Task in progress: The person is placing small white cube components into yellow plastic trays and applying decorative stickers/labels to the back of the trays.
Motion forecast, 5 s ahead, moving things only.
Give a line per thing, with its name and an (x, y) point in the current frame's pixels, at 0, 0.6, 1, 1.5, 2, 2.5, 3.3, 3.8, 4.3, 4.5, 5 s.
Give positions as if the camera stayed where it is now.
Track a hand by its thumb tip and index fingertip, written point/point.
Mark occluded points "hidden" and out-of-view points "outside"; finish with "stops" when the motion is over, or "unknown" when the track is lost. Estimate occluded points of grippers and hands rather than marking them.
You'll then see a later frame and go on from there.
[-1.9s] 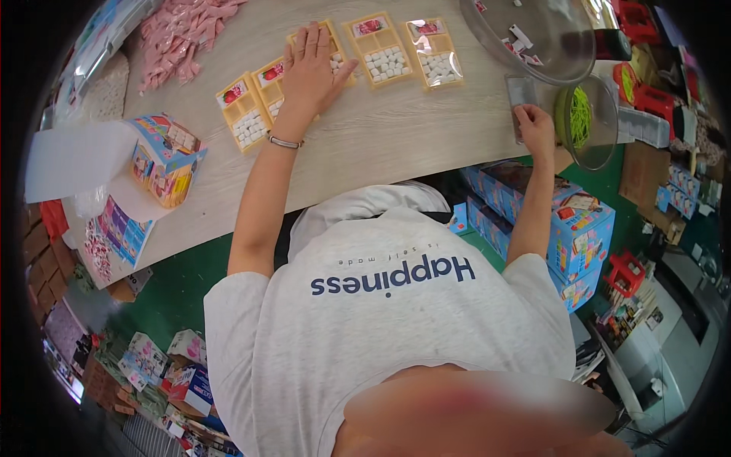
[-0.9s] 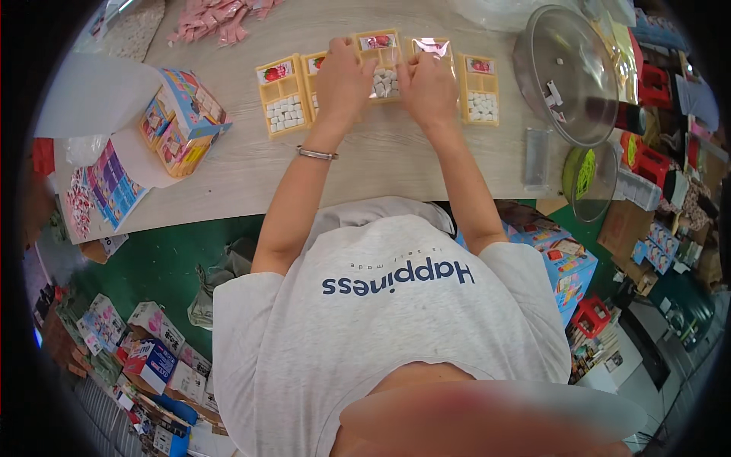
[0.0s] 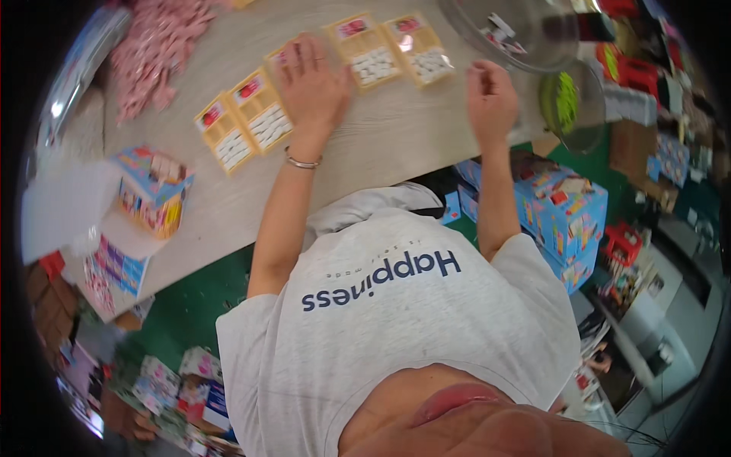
yellow tray of white cubes: (224, 135) (224, 135) (224, 135) (224, 135) (224, 135) (224, 135) (232, 127) (233, 127) (235, 131) (236, 130) (243, 126)
yellow tray of white cubes: (260, 110) (260, 110) (260, 110) (268, 104) (278, 75) (290, 93) stops
yellow tray of white cubes: (299, 75) (328, 60) stops
clear plastic tray lid: (299, 75) (328, 59) stops
clear plastic tray lid: hidden (507, 90) (382, 124) (269, 104) (278, 75) (290, 93) stops
clear plastic tray lid: hidden hidden hidden hidden (511, 90) (516, 91) (228, 126) (229, 130) (232, 132) (234, 131) (242, 127)
left hand: (348, 64)/(316, 37) (378, 59)/(353, 19) (358, 127)/(357, 104) (276, 108)/(251, 88) (322, 81)/(290, 52) (319, 97)/(303, 66) (220, 118)/(200, 120) (252, 119)/(222, 105) (271, 121)/(234, 98) (271, 126)/(239, 96) (288, 123)/(252, 90)
right hand: (467, 71)/(474, 63) (507, 99)/(508, 99) (395, 113)/(391, 114) (290, 97)/(297, 78) (505, 108)/(509, 104) (515, 100)/(515, 100) (252, 123)/(258, 108) (254, 121)/(252, 106) (263, 62)/(254, 40) (282, 73)/(282, 51) (287, 81)/(283, 56)

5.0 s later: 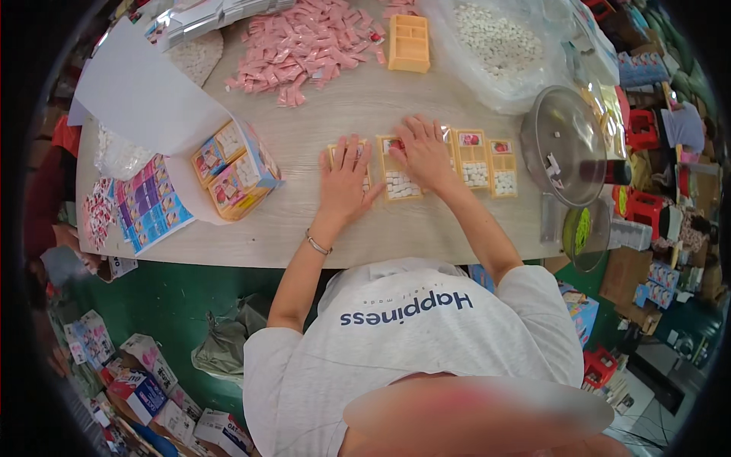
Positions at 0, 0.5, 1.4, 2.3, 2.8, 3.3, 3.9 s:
multicolored label sheet: (150, 206) (150, 206) (150, 206) (150, 206) (158, 191) (137, 176) (201, 273)
left hand: (383, 184)/(368, 143) (395, 184)/(379, 139) (419, 195)/(408, 204) (164, 226)/(147, 221) (199, 197)/(172, 194) (113, 222)/(111, 219) (252, 326)/(209, 320)
right hand: (393, 150)/(399, 129) (406, 146)/(416, 118) (598, 244)/(588, 249) (523, 181)/(532, 173) (450, 170)/(451, 161) (391, 196)/(385, 190) (254, 261)/(241, 257)

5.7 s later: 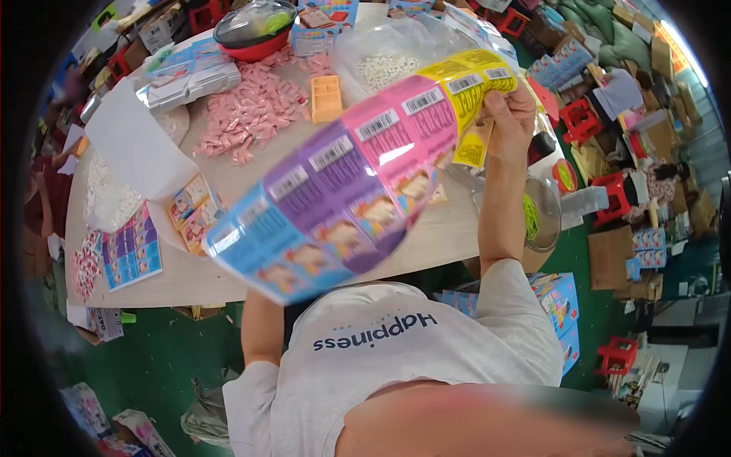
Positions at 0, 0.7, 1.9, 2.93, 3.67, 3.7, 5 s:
multicolored label sheet: (360, 177) (325, 105) (329, 136) (297, 226) (252, 308) (254, 307) (350, 261)
left hand: (237, 194)/(292, 173) (223, 145)/(225, 134) (230, 156)/(220, 131) (193, 237)/(191, 229) (260, 235)/(246, 243) (259, 239)/(246, 247) (323, 246)/(307, 238)
right hand: (493, 97)/(489, 77) (441, 100)/(436, 93) (437, 97)/(432, 90) (408, 141)/(415, 123) (290, 231)/(275, 197) (282, 274)/(255, 244) (413, 188)/(414, 189)

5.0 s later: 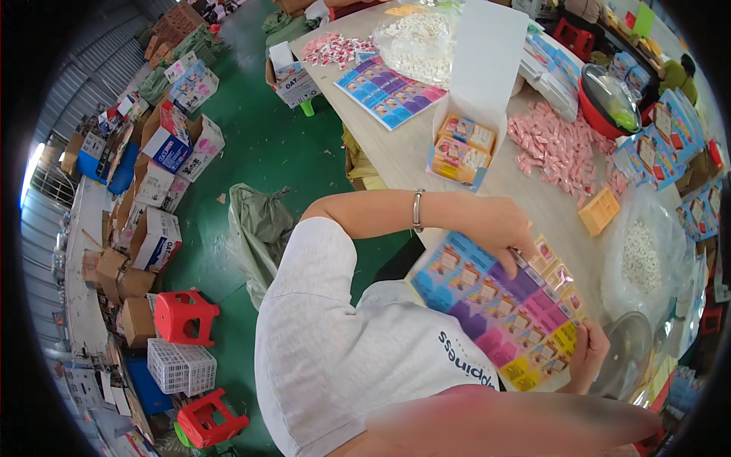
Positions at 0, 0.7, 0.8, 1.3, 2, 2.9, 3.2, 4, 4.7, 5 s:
multicolored label sheet: (497, 306) (478, 324) (475, 319) (481, 330) (480, 325) (486, 316) stops
blue label strip: hidden hidden hidden (455, 286) (455, 279) (457, 302) (478, 261) (511, 224) (509, 222) (517, 232)
left hand: (516, 278)/(512, 260) (485, 265)/(486, 259) (479, 262)/(479, 261) (478, 260)/(479, 259) (477, 252)/(478, 255) (448, 305)/(488, 271) (476, 251)/(477, 249) (506, 215)/(495, 216) (504, 216)/(493, 216) (507, 232)/(494, 223)
right hand: (581, 326)/(580, 328) (532, 329)/(535, 331) (526, 325)/(531, 325) (484, 271)/(492, 266) (481, 269)/(484, 258) (500, 310)/(519, 310) (499, 280)/(516, 280) (525, 236)/(542, 236) (520, 232)/(539, 232) (520, 242)/(539, 242)

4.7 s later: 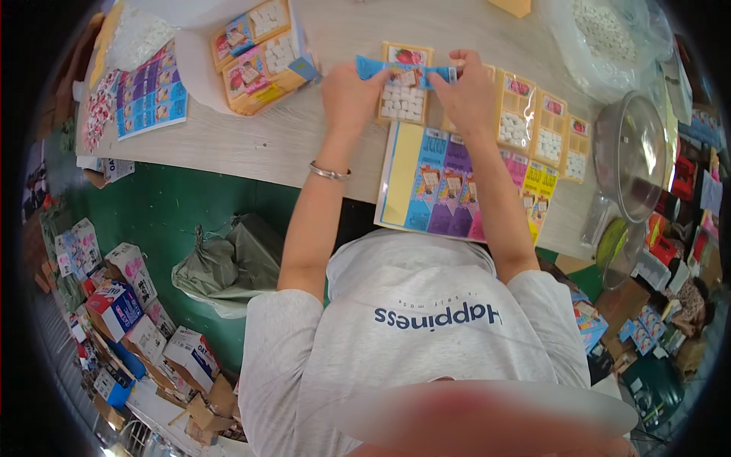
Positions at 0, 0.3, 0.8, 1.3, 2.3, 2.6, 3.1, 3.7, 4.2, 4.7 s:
yellow tray of white cubes: (404, 83) (404, 83) (404, 83) (419, 93) (491, 121) (483, 150) (471, 228) (459, 236) (407, 166) (355, 49)
clear plastic tray lid: (404, 83) (404, 83) (404, 83) (419, 93) (491, 121) (482, 155) hidden hidden (407, 166) (355, 49)
blue label strip: (405, 75) (426, 76) (428, 70) (423, 73) (478, 119) (477, 160) (464, 227) (466, 238) (406, 157) (350, 37)
left hand: (394, 73)/(379, 83) (412, 84)/(388, 83) (414, 76)/(394, 69) (423, 83)/(404, 74) (435, 139)/(418, 109) (455, 167)/(451, 135) (447, 235)/(455, 233) (440, 243)/(456, 243) (396, 155)/(389, 126) (423, 170)/(412, 134)
right hand: (431, 74)/(454, 56) (438, 84)/(463, 66) (439, 79)/(459, 60) (446, 82)/(463, 65) (490, 131)/(500, 116) (478, 166)/(484, 151) (502, 246)/(492, 228) (488, 228)/(497, 210) (425, 151)/(419, 149) (379, 36)/(404, 32)

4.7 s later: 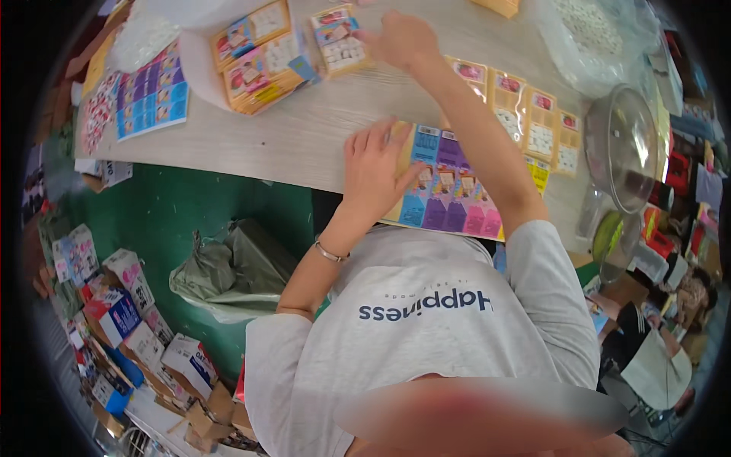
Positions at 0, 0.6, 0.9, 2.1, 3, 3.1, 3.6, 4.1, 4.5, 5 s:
yellow tray of white cubes: (468, 86) (468, 86) (468, 86) (468, 86) (468, 86) (468, 86) (468, 90) (501, 76) (526, 108) (502, 128)
clear plastic tray lid: (468, 86) (468, 86) (468, 86) (468, 86) (468, 86) (468, 86) (467, 90) (499, 76) (523, 108) (500, 127)
blue label strip: (419, 177) (419, 177) (413, 183) (470, 72) (449, 81) (451, 80) (457, 81) (472, 73) (486, 98) (477, 133)
left hand: (415, 164)/(403, 128) (404, 139)/(399, 131) (401, 128)/(398, 130) (450, 100)/(441, 76) (432, 85)/(417, 90) (432, 85)/(417, 90) (438, 85)/(419, 80) (446, 74)/(438, 68) (454, 96)/(445, 79) (447, 135)/(433, 103)
right hand: (367, 33)/(393, 28) (421, 147)/(418, 128) (426, 144)/(418, 133) (513, 81)/(519, 76) (463, 80)/(486, 73) (460, 81)/(485, 73) (461, 82)/(485, 72) (482, 74)/(503, 66) (492, 112)/(490, 98) (474, 142)/(481, 129)

